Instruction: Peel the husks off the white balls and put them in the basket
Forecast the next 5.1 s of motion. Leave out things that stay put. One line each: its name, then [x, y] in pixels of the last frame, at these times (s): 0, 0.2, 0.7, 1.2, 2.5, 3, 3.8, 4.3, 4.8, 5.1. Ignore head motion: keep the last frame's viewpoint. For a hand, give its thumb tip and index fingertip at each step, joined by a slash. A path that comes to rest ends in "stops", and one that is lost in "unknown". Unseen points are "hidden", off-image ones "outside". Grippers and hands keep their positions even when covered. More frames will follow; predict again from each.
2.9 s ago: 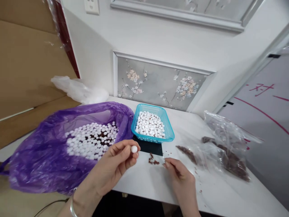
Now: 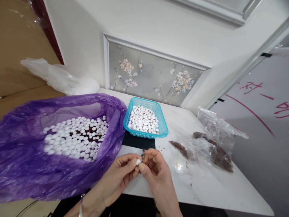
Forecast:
small white ball: [138, 162] [138, 162] [137, 169] [142, 168] [146, 168] [151, 141] hidden hidden hidden hidden
small white ball: hidden hidden hidden hidden hidden hidden hidden [125, 162] [134, 164] [134, 166]
left hand: [139, 159]/[140, 160] [138, 157]/[141, 161] [140, 170]/[143, 170] [144, 169]/[148, 166] [150, 176]/[153, 170] [153, 144]/[156, 139] [90, 147]/[98, 145] [127, 156]/[129, 166] [135, 158]/[136, 169] [136, 160]/[137, 172]
right hand: [141, 164]/[145, 157] [152, 160]/[150, 158] [156, 162]/[153, 162] [157, 159]/[153, 155] [156, 160]/[152, 161] [157, 161]/[153, 161] [159, 162]/[156, 162] [147, 169]/[144, 172] [140, 168]/[139, 174] [140, 168]/[138, 176]

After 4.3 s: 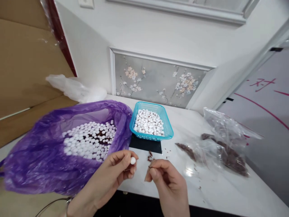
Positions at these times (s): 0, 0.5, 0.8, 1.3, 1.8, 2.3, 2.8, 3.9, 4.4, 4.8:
small white ball: [133, 160] [140, 162] [141, 165] [142, 166] [141, 166] [140, 163] hidden hidden hidden hidden
small white ball: hidden hidden hidden hidden hidden hidden hidden [100, 139] [144, 163] [144, 165]
left hand: [134, 155]/[136, 164] [142, 157]/[143, 167] [142, 159]/[144, 170] [143, 163]/[147, 169] [146, 170]/[147, 165] [142, 165]/[144, 162] [149, 123]/[142, 112] [100, 142]/[103, 141] [144, 160]/[145, 162] [143, 163]/[144, 163]
right hand: [153, 167]/[151, 170] [147, 167]/[146, 172] [146, 167]/[145, 173] [143, 166]/[147, 167] [161, 162]/[159, 160] [170, 160]/[168, 159] [160, 162]/[156, 163] [157, 167]/[158, 168] [152, 167]/[150, 173] [148, 169]/[147, 174]

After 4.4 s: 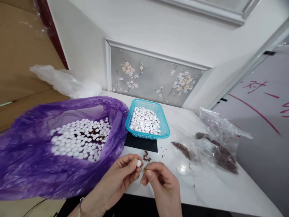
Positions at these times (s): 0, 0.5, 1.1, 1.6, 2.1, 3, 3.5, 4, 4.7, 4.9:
small white ball: hidden hidden hidden hidden hidden hidden hidden [105, 143] [136, 159] [139, 162]
left hand: [140, 161]/[141, 163] [139, 164]/[140, 163] [139, 165]/[141, 163] [142, 168]/[144, 166] [140, 166]/[141, 160] [125, 127]/[127, 118] [85, 144]/[94, 142] [104, 142]/[108, 140] [137, 154]/[140, 158] [138, 158]/[141, 160]
right hand: [147, 168]/[145, 174] [144, 169]/[143, 175] [144, 169]/[142, 175] [143, 166]/[147, 165] [163, 159]/[160, 158] [154, 161]/[153, 163] [154, 161]/[154, 158] [154, 162]/[153, 161] [151, 172]/[152, 174] [152, 172]/[152, 175]

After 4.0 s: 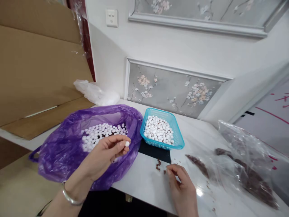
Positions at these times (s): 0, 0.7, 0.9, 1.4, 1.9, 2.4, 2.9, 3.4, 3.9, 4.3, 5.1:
small white ball: [127, 143] [154, 161] [156, 165] [157, 166] [158, 167] [158, 169] [158, 170] [160, 174] [159, 172] [160, 176] hidden
left hand: [127, 142]/[129, 141] [154, 158]/[157, 161] [155, 161]/[158, 163] [157, 164]/[160, 163] [158, 163]/[160, 167] [158, 166]/[159, 171] [158, 167]/[159, 175] [161, 172]/[161, 174] [159, 168]/[161, 168] [164, 184]/[163, 175] [148, 137]/[150, 127]
right hand: [169, 169]/[167, 169] [168, 176]/[169, 178] [168, 175]/[169, 178] [169, 177]/[169, 180] [164, 177]/[164, 179] [163, 175]/[161, 179] [161, 176]/[163, 175] [161, 175]/[164, 178] [170, 172]/[166, 170] [177, 171]/[174, 176] [168, 171]/[165, 173]

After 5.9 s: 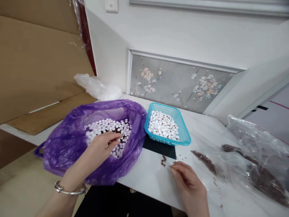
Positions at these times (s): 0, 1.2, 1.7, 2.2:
left hand: [121, 142]/[125, 140] [155, 160]/[159, 167] [160, 172]/[160, 160] [161, 176]/[162, 165]
right hand: [173, 169]/[171, 169] [169, 176]/[168, 177] [173, 174]/[172, 175] [172, 175]/[170, 176]

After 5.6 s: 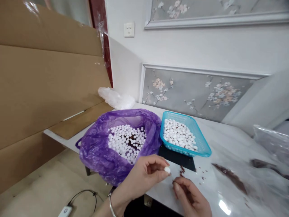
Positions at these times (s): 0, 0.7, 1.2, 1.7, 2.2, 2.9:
small white ball: [167, 171] [175, 170] [174, 168] [174, 169] [174, 169] [171, 165]
left hand: [170, 174]/[170, 171] [175, 170]/[174, 166] [174, 164]/[176, 170] [175, 166]/[174, 170] [176, 168]/[174, 169] [171, 163]/[172, 164]
right hand: [176, 182]/[176, 183] [186, 177]/[184, 179] [181, 175]/[179, 180] [179, 175]/[177, 180] [177, 173]/[178, 177] [181, 170]/[179, 170]

